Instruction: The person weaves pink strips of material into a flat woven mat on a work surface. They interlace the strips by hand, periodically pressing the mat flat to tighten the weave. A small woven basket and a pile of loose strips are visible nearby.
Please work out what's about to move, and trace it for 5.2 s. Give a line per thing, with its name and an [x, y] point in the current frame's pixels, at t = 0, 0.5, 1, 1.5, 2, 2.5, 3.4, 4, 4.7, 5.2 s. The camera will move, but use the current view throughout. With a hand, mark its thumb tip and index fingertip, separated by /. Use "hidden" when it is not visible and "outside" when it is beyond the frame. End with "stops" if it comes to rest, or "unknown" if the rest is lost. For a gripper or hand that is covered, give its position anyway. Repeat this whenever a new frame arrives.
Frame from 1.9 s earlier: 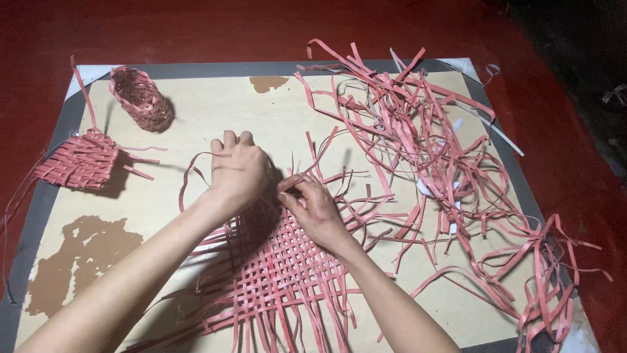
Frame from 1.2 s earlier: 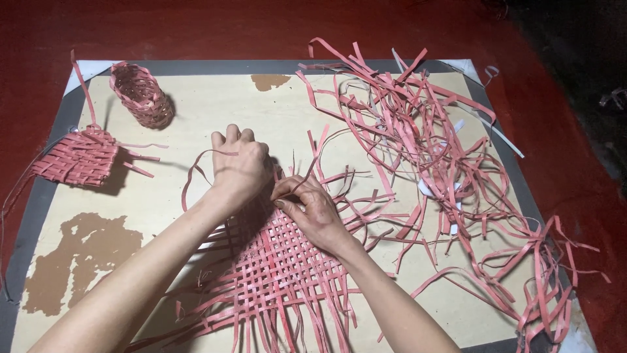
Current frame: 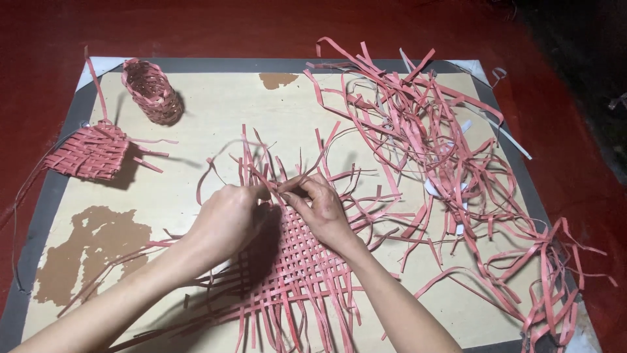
left hand: [260, 211]/[268, 204] [276, 205]/[278, 187] [275, 188]/[276, 189] [279, 178]/[283, 177] [281, 178]/[289, 174] [258, 190]/[261, 162] [264, 199]/[289, 161] [259, 200]/[271, 170] [262, 226]/[287, 188] [256, 224]/[272, 215]
right hand: [287, 197]/[282, 191] [285, 197]/[282, 192] [285, 197]/[283, 194] [285, 202]/[279, 199] [287, 201]/[279, 199] [287, 200]/[281, 200] [288, 202]/[282, 200] [282, 202]/[280, 198] [294, 188]/[284, 183] [310, 186]/[297, 180]

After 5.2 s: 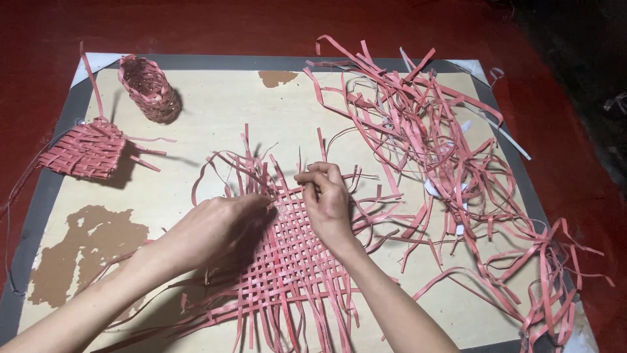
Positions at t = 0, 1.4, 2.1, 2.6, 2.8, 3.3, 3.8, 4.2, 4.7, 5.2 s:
left hand: [257, 225]/[273, 216] [267, 180]/[261, 179] [264, 174]/[272, 166] [267, 172]/[283, 170] [259, 169]/[287, 159] [261, 158]/[278, 144] [277, 165]/[288, 150] [284, 183]/[296, 161] [302, 181]/[305, 180] [288, 159]/[294, 153]
right hand: [311, 187]/[298, 180] [299, 197]/[296, 189] [296, 196]/[294, 188] [299, 197]/[294, 181] [298, 198]/[291, 178] [299, 197]/[285, 179] [300, 190]/[296, 181] [297, 192]/[298, 191] [301, 197]/[300, 188] [302, 191]/[301, 184]

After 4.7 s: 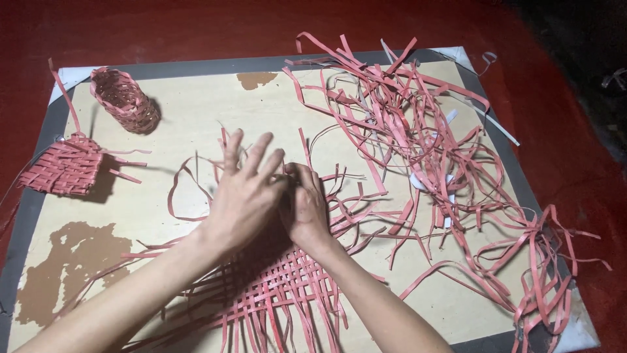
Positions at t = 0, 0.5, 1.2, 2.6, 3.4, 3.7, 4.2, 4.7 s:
left hand: [277, 184]/[280, 183] [264, 162]/[271, 155] [273, 166]/[275, 163] [251, 198]/[262, 193] [220, 217]/[229, 207] [220, 220]/[228, 219] [226, 210]/[233, 212] [239, 203]/[242, 204]
right hand: [280, 200]/[278, 191] [281, 193]/[279, 187] [291, 204]/[284, 196] [302, 190]/[282, 181] [260, 201]/[243, 204] [264, 206]/[248, 206] [262, 211]/[250, 209] [259, 205]/[256, 208]

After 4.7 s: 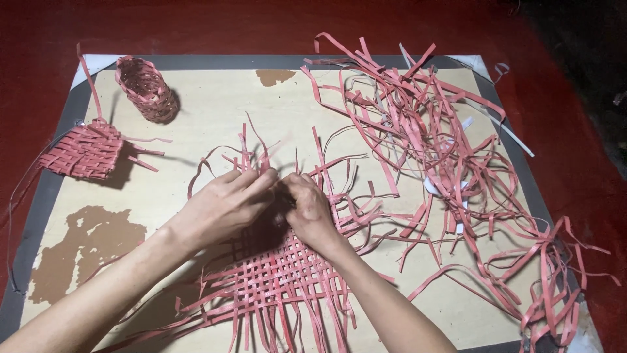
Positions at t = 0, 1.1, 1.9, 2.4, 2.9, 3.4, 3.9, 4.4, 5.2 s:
left hand: [260, 196]/[263, 197] [294, 208]/[305, 190] [282, 204]/[306, 188] [282, 209]/[307, 177] [269, 234]/[274, 208] [268, 221]/[278, 196] [263, 226]/[279, 197] [218, 237]/[232, 222] [242, 226]/[238, 227]
right hand: [277, 200]/[274, 202] [350, 182]/[316, 168] [299, 258]/[303, 238] [302, 244]/[302, 214] [306, 227]/[303, 200] [308, 227]/[299, 196] [314, 229]/[300, 198] [309, 232]/[297, 206] [291, 230]/[285, 203]

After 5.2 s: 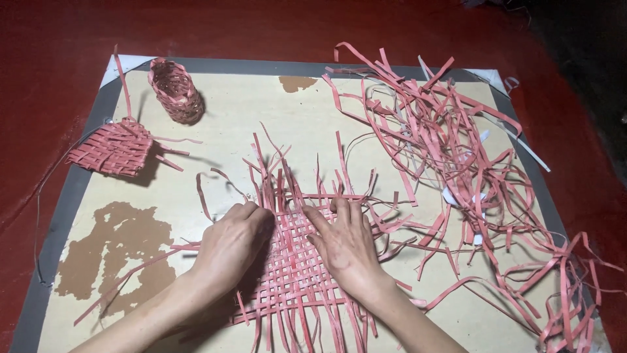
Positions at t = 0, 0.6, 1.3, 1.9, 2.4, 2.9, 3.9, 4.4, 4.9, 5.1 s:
flat pink woven mat: [301, 255] [300, 256] [306, 262] [313, 256] [310, 256] [316, 258] [316, 257] [305, 284] [313, 261] [314, 259]
left hand: [265, 228]/[260, 229] [263, 229]/[268, 221] [303, 257]/[294, 217] [320, 276]/[310, 225] [318, 276]/[308, 226] [327, 284]/[311, 226] [314, 306]/[310, 228] [238, 332]/[260, 288] [320, 311]/[311, 244] [324, 308]/[316, 234]
right hand: [313, 234]/[307, 207] [349, 229]/[332, 193] [368, 251]/[342, 219] [367, 259]/[356, 232] [362, 250]/[353, 234] [363, 288]/[343, 242] [384, 288]/[350, 252] [404, 293]/[372, 258] [371, 288]/[363, 240] [361, 289]/[360, 228]

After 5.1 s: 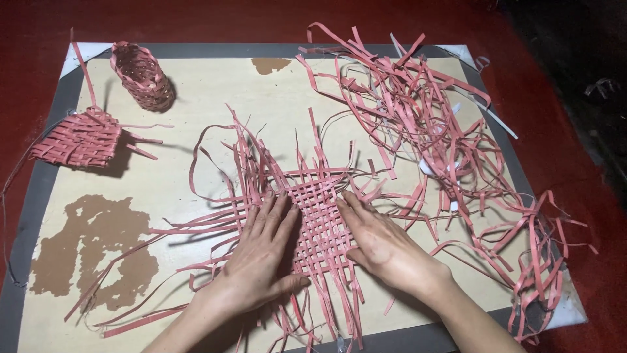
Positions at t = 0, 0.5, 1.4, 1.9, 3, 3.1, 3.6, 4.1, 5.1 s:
flat pink woven mat: [296, 229] [296, 227] [296, 223] [297, 226] [279, 231] [279, 229] [284, 225] stops
left hand: [311, 280]/[296, 206] [311, 271]/[298, 208] [309, 271]/[299, 209] [309, 271]/[299, 210] [308, 274]/[289, 208] [307, 274]/[289, 206] [262, 187]/[243, 159] [267, 187]/[262, 167] [261, 201]/[274, 189]
right hand: [344, 256]/[339, 198] [345, 252]/[334, 208] [356, 256]/[334, 212] [358, 257]/[334, 213] [290, 184]/[284, 167] [289, 183]/[283, 164] [291, 186]/[286, 175] [292, 187]/[288, 177] [295, 190]/[287, 176]

